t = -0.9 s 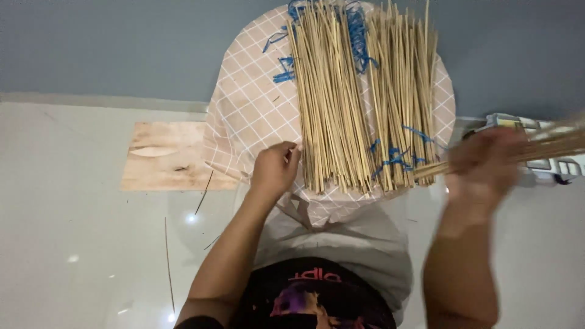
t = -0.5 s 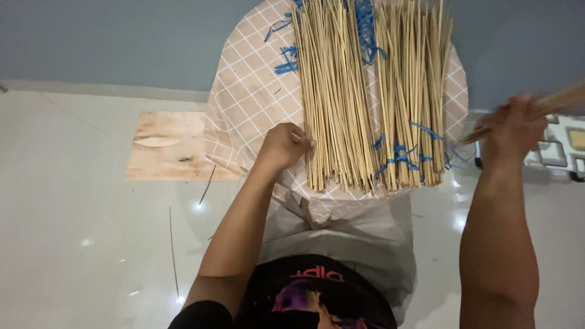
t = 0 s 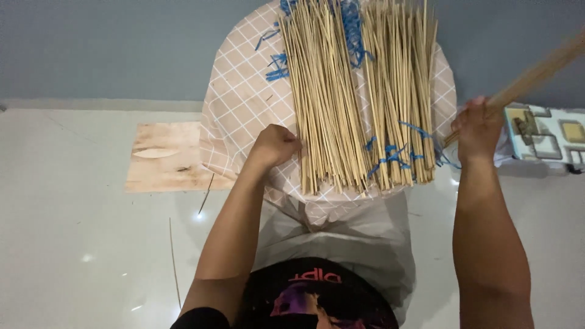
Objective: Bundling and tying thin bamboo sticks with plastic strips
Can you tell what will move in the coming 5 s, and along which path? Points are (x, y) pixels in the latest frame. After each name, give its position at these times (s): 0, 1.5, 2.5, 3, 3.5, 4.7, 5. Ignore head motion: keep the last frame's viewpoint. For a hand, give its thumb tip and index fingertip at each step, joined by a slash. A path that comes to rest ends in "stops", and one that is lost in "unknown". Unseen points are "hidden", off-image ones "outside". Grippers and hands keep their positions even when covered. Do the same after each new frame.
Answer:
bunch of thin bamboo sticks: (526, 82) (563, 134) (505, 145) (504, 147) (481, 133) (182, 65) (116, 180)
single thin bamboo stick: (295, 114) (264, 136) (484, 96) (481, 90) hidden hidden hidden
single thin bamboo stick: hidden hidden hidden (289, 129) (443, 75) hidden hidden
left hand: (298, 144)/(292, 148) (265, 152)/(263, 146) (305, 161)/(298, 159) (288, 165)/(288, 162) (337, 213)/(345, 201) (243, 105)/(248, 126) (175, 176)/(202, 191)
right hand: (482, 96)/(472, 107) (493, 136)/(484, 149) (429, 170)/(408, 174) (420, 170)/(399, 174) (371, 168)/(358, 180) (328, 153)/(347, 130) (266, 204)/(269, 191)

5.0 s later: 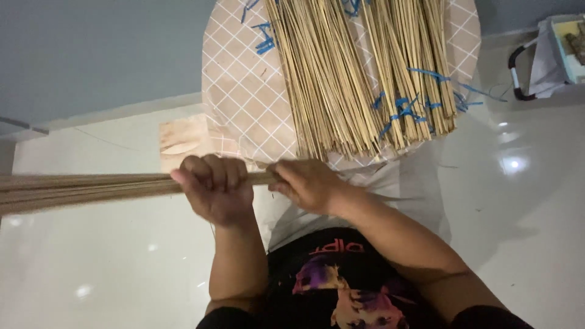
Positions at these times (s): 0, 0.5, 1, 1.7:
bunch of thin bamboo sticks: (119, 187) (100, 220) (103, 244) (139, 199)
left hand: (173, 175)/(204, 184) (212, 202)/(223, 221) (235, 226)/(236, 234) (233, 169)/(247, 195)
right hand: (273, 187)/(274, 173) (265, 214)/(268, 210) (273, 222)/(271, 215) (315, 167)/(299, 154)

